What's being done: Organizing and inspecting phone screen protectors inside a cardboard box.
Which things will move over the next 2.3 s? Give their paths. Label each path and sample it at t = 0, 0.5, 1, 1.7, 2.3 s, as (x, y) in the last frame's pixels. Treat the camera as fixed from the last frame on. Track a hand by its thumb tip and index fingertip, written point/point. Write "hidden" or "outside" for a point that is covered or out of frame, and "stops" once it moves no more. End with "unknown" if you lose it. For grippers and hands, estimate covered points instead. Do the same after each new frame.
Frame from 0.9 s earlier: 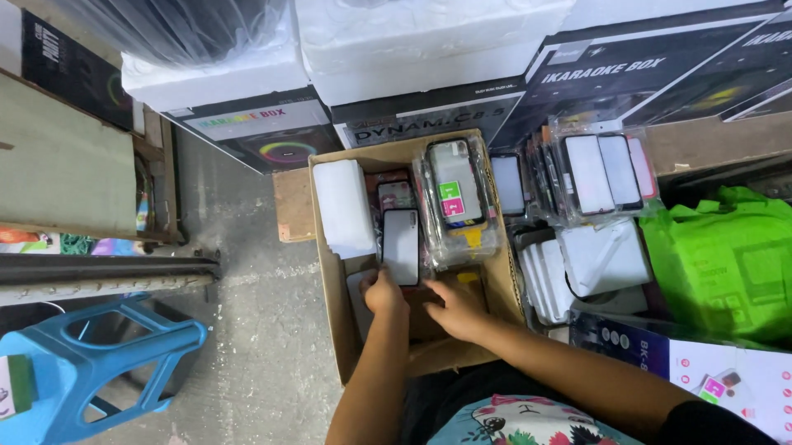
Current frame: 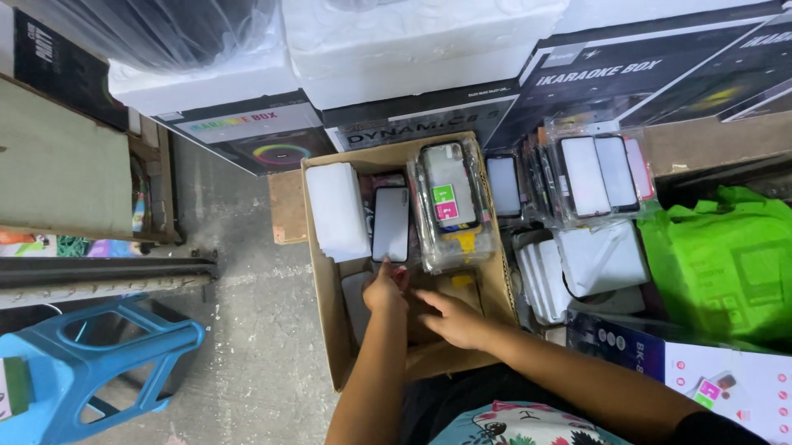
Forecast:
left hand: (385, 259)/(389, 267) (380, 266)/(385, 265) (535, 244)/(541, 240) (509, 194)/(509, 191) (499, 202)/(487, 199)
right hand: (422, 317)/(415, 288) (523, 252)/(507, 244) (525, 236)/(519, 227) (534, 193)/(516, 193) (505, 212)/(492, 212)

